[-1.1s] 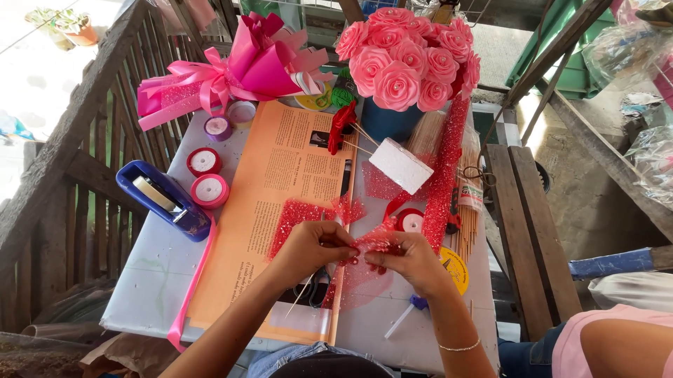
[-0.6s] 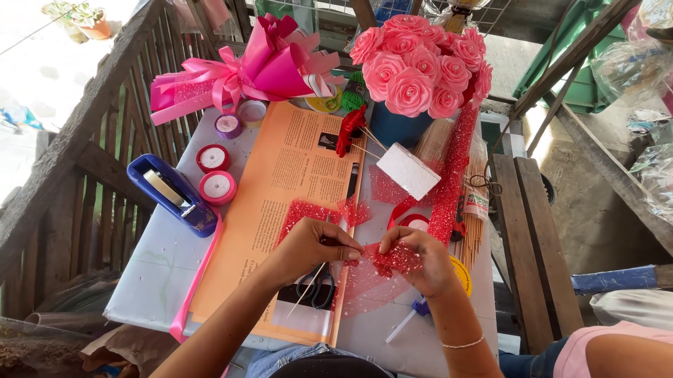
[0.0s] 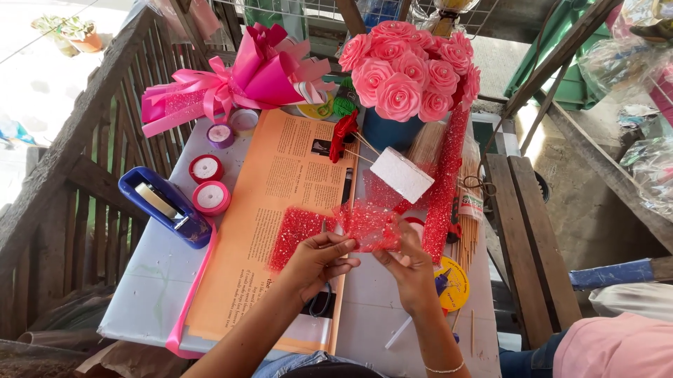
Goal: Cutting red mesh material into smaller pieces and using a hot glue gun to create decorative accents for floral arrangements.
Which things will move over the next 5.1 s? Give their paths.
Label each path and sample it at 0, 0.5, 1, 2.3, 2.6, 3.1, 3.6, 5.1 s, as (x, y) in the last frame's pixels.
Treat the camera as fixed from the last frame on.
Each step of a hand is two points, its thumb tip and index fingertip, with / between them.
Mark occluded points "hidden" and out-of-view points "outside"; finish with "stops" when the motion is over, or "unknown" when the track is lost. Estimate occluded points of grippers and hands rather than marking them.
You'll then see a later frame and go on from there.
folded red glitter mesh piece: (372, 226) (376, 222) (383, 254) (380, 214) (381, 219) (380, 221) (380, 220) (301, 214)
blue hot glue gun: (440, 283) (440, 283) (440, 283) (454, 283) (446, 289) (442, 287) (441, 288) (432, 292)
left hand: (349, 246)/(349, 242) (366, 245)/(364, 248) (363, 272)/(371, 273) (386, 252)/(385, 230) (384, 259)/(386, 230) (383, 261)/(389, 234) (383, 260)/(388, 232) (307, 249)/(307, 220)
right hand: (375, 251)/(377, 232) (386, 245)/(403, 219) (382, 263)/(387, 248) (465, 298)/(442, 281) (453, 305)/(452, 285) (446, 299)/(454, 279) (440, 301)/(454, 281) (425, 316)/(447, 294)

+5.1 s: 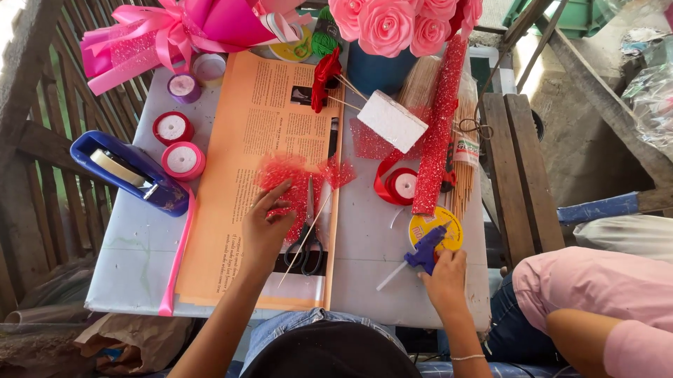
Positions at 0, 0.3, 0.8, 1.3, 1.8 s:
folded red glitter mesh piece: (282, 176) (282, 174) (259, 158) (281, 167) (318, 164)
wooden skewer with red mesh tuft: (335, 176) (339, 181) (339, 152) (351, 160) (327, 178)
left hand: (292, 214)/(290, 183) (288, 226)/(290, 186) (269, 215)/(270, 170) (287, 219)/(291, 172) (317, 225)/(325, 179)
right hand: (419, 270)/(441, 247) (332, 212)/(342, 222) (350, 171)/(345, 177) (366, 178)/(367, 171) (348, 205)/(347, 196)

